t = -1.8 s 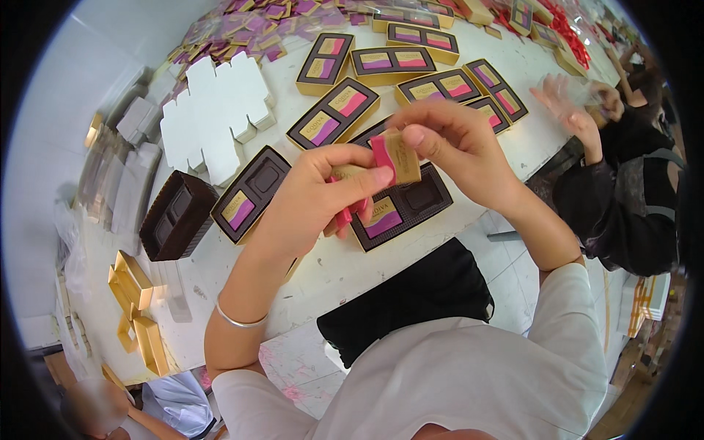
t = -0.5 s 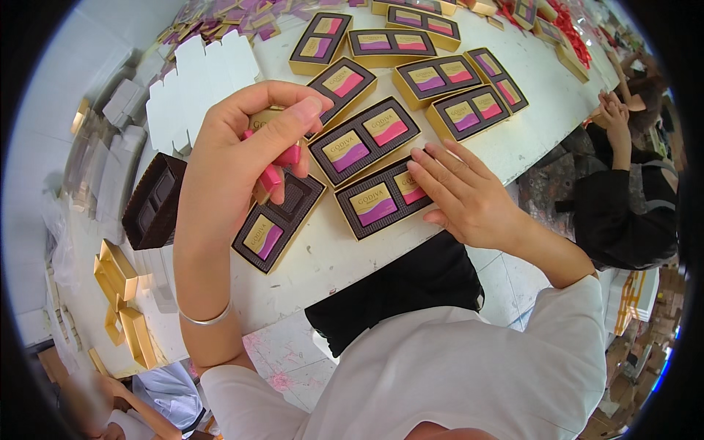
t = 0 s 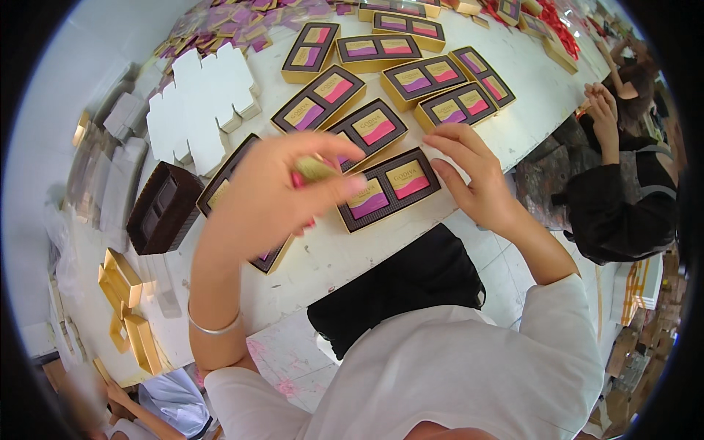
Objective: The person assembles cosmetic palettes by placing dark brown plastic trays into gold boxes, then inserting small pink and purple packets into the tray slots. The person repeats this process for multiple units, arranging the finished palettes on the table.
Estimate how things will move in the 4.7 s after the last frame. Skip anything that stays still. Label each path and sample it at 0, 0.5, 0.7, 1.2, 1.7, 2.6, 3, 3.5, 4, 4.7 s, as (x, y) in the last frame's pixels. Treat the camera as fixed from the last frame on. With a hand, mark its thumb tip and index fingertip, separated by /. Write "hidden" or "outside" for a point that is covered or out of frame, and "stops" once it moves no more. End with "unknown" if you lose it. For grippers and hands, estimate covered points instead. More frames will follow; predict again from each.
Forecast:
pink and gold packet: hidden hidden (319, 167) (333, 126) (299, 144) (300, 137) (300, 137) (300, 137) (300, 137) hidden
pink and gold packet: hidden hidden hidden hidden hidden (276, 230) (288, 209) (294, 205) (354, 167) hidden
pink and gold packet bunch: (310, 176) (296, 191) (291, 198) (227, 256) (216, 249) (238, 271) hidden hidden hidden hidden
filled gold palette box: (228, 176) (228, 176) (228, 176) (228, 176) (228, 176) (228, 176) (228, 176) (228, 176) (301, 139) (401, 62)
filled gold palette box: (275, 236) (275, 236) (275, 236) (275, 236) (275, 236) (275, 236) (275, 236) (275, 236) (336, 179) (431, 93)
left hand: (358, 185)/(353, 163) (370, 215)/(364, 169) (281, 125)/(318, 122) (242, 230)/(244, 201) (232, 228)/(221, 202) (219, 217)/(243, 182) (277, 264)/(219, 204) (281, 258)/(228, 198) (325, 213)/(282, 153) (313, 185)/(294, 161)
right hand: (434, 168)/(428, 143) (435, 165)/(427, 142) (409, 168)/(399, 129) (299, 168)/(276, 153) (262, 161)/(261, 159) (311, 226)/(268, 226) (303, 206)/(284, 207) (314, 212)/(289, 204) (360, 173)/(329, 135) (435, 26)/(425, 4)

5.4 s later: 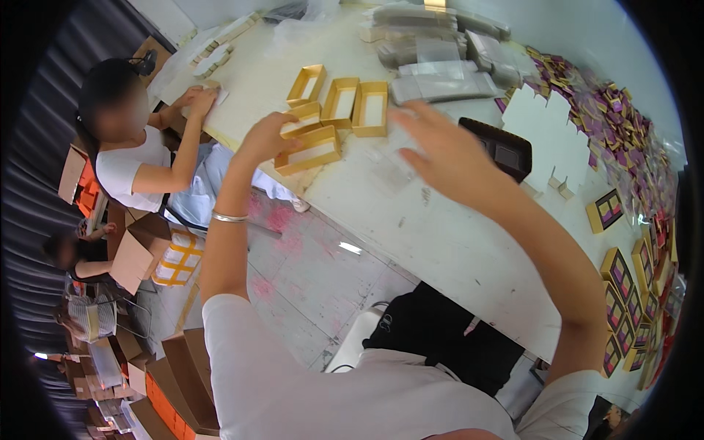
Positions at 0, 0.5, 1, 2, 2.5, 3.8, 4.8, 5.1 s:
gold box: (371, 108) (380, 92) (587, 238) (589, 228) (589, 228) (589, 228) (584, 230) (582, 231)
gold box: (341, 102) (338, 101) (561, 259) (583, 261) stops
gold box: (300, 119) (277, 131) (516, 274) (549, 267) (555, 282) (569, 299) stops
gold box: (308, 151) (291, 162) (496, 328) (535, 311) (550, 327) (558, 338) stops
gold box: (306, 85) (306, 85) (306, 85) (302, 91) (485, 246) (522, 257) stops
dark brown plastic tray: hidden hidden hidden hidden hidden (571, 184) (585, 227) (583, 226)
left hand: (298, 144)/(294, 124) (285, 156)/(282, 151) (486, 291)/(496, 292) (295, 110)/(289, 106) (433, 254)/(435, 248) (538, 188)/(564, 148) (564, 229)/(574, 202) (564, 230)/(573, 204)
right hand: (409, 147)/(397, 114) (380, 143)/(377, 142) (580, 295)/(579, 286) (550, 307)/(566, 289) (557, 320)/(572, 298) (605, 193)/(596, 197) (599, 262)/(598, 235) (601, 255)/(598, 237)

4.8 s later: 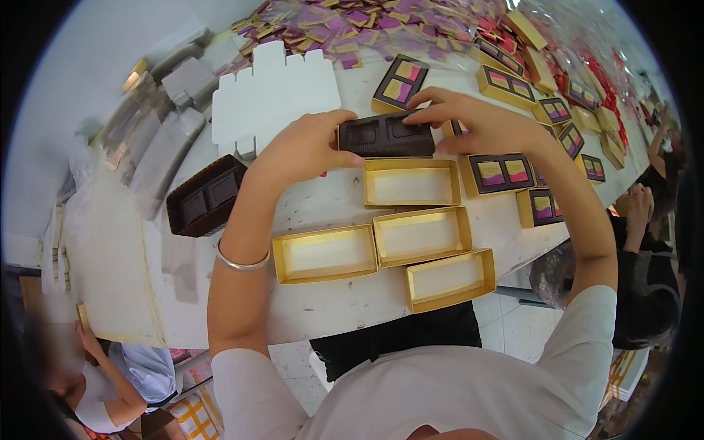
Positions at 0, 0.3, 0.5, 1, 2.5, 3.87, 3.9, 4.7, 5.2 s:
pink and gold packet bunch: hidden (323, 171) (323, 170) hidden hidden (331, 206) (330, 207) (151, 254) (191, 256)
dark brown plastic tray: hidden hidden hidden hidden (412, 30) (408, 180) stops
dark brown plastic tray: hidden hidden hidden hidden hidden hidden hidden (206, 192) (216, 130)
left hand: (360, 166)/(354, 124) (360, 167)/(354, 127) (359, 166)/(353, 126) (366, 161)/(354, 123) (353, 115)/(330, 71) (375, 208)/(390, 159) (375, 209)/(390, 159) (168, 224)/(164, 216) (254, 234)/(242, 226)
right hand: (438, 148)/(409, 127) (438, 136)/(414, 126) (432, 135)/(411, 124) (421, 161)/(412, 119) outside (460, 188)/(445, 174) (457, 192)/(444, 175) (260, 194)/(251, 182) (254, 128)/(274, 121)

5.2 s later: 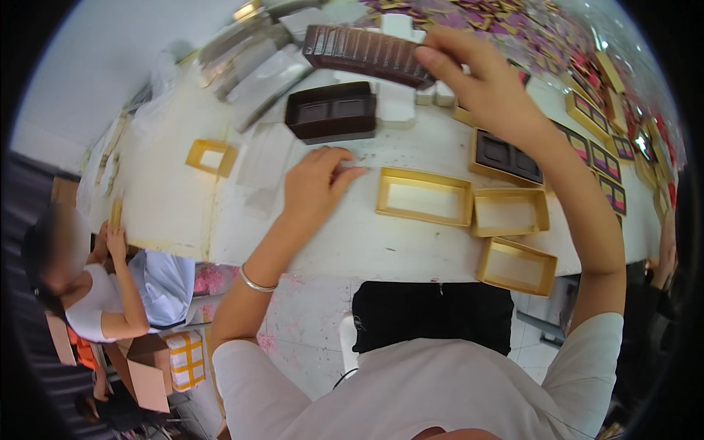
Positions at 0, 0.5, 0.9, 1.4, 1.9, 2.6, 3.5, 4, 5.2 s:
pink and gold packet bunch: (290, 165) (330, 179) stops
gold box: (510, 211) (510, 211) (510, 211) (510, 211) (510, 211) (502, 207) (510, 177) stops
gold box: (516, 266) (516, 266) (516, 266) (516, 266) (516, 266) (516, 266) (524, 224) (537, 226) (511, 229)
dark brown plastic tray: (368, 55) (518, 193) (522, 210) (504, 211) (502, 212) (505, 206) (511, 176) stops
dark brown plastic tray: hidden hidden hidden hidden hidden hidden (287, 61) (545, 280) (515, 227)
left hand: (353, 168)/(343, 158) (487, 225)/(506, 164) (469, 248)/(490, 181) (466, 238)/(483, 185) (462, 234)/(475, 188) (470, 235)/(480, 187) (289, 97)/(278, 93) (528, 252)/(515, 235) (469, 245)/(493, 198)
right hand: (416, 60)/(425, 65) (561, 201)/(544, 165) (552, 239)/(546, 203) (545, 235)/(531, 209) (547, 235)/(534, 214) (533, 307)/(535, 246) (537, 273)/(546, 236) (558, 285)/(564, 251) (549, 247)/(545, 228)

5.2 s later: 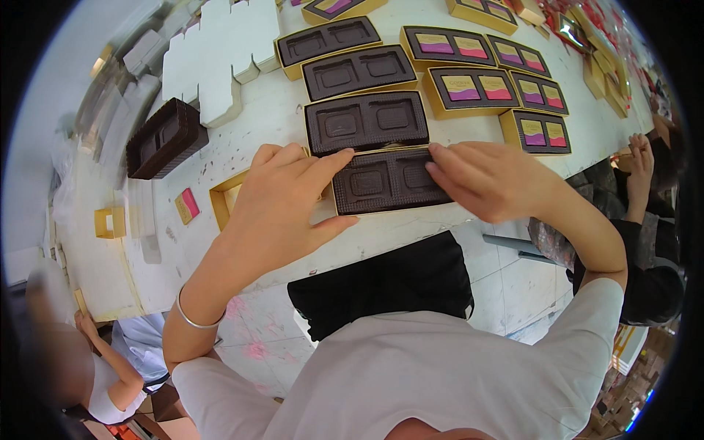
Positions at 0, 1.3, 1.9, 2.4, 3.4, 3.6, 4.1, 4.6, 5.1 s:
pink and gold packet bunch: (187, 206) (187, 206) (187, 206) (187, 206) (191, 201) (203, 189) (246, 93) (349, 30) (332, 20)
gold box: (236, 198) (236, 198) (236, 198) (266, 193) (257, 198) stops
dark brown plastic tray: hidden (89, 169) (283, 229) (255, 195) stops
left hand: (344, 220)/(350, 156) (108, 180)/(111, 163) (207, 223)/(239, 193) (262, 235)/(241, 171) (201, 218)/(185, 192) (203, 212)/(189, 187) (249, 121)/(237, 88) (344, 83)/(338, 41) (323, 68)/(319, 31)
right hand: (461, 185)/(442, 166) (410, 204)/(375, 193) (338, 239)/(284, 213) (329, 187)/(288, 173) (392, 101)/(380, 77) (400, 99)/(387, 81) (381, 68)/(360, 30) (376, 49)/(361, 38) outside

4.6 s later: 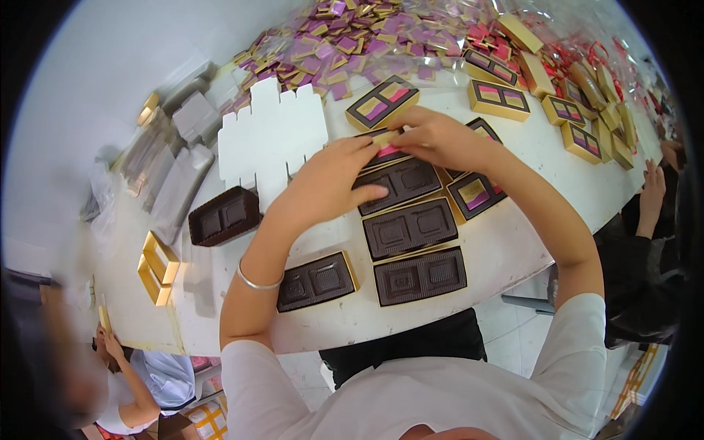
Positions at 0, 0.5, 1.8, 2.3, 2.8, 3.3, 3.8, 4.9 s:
gold box: (377, 152) (377, 152) (377, 152) (377, 152) (377, 152) (377, 152) (357, 156) (347, 157)
dark brown plastic tray: (377, 151) (377, 151) (377, 151) (377, 151) (377, 151) (377, 151) (356, 154) (347, 155)
purple and gold packet: hidden hidden (341, 122) (363, 114) (328, 160) (350, 169) (359, 156) hidden
purple and gold packet: hidden hidden (348, 182) (333, 250) stops
purple and gold packet: hidden hidden hidden (305, 125) (305, 125) (305, 125) (305, 125) (335, 140)
purple and gold packet bunch: hidden hidden (322, 129) (325, 131) (309, 168) hidden hidden (292, 143)
left hand: (381, 190)/(375, 147) (365, 181)/(361, 142) (301, 111)/(343, 107) (328, 123)/(348, 126) (313, 132)/(337, 150) (326, 176)/(333, 150) (328, 176)/(334, 151) (324, 137)/(323, 137)
right hand: (407, 153)/(394, 142) (375, 63)/(369, 53) (333, 130)/(312, 122) (355, 98)/(350, 89) (352, 152)/(330, 137) (356, 180)/(360, 167) (359, 166)/(355, 159) (346, 129)/(336, 131)

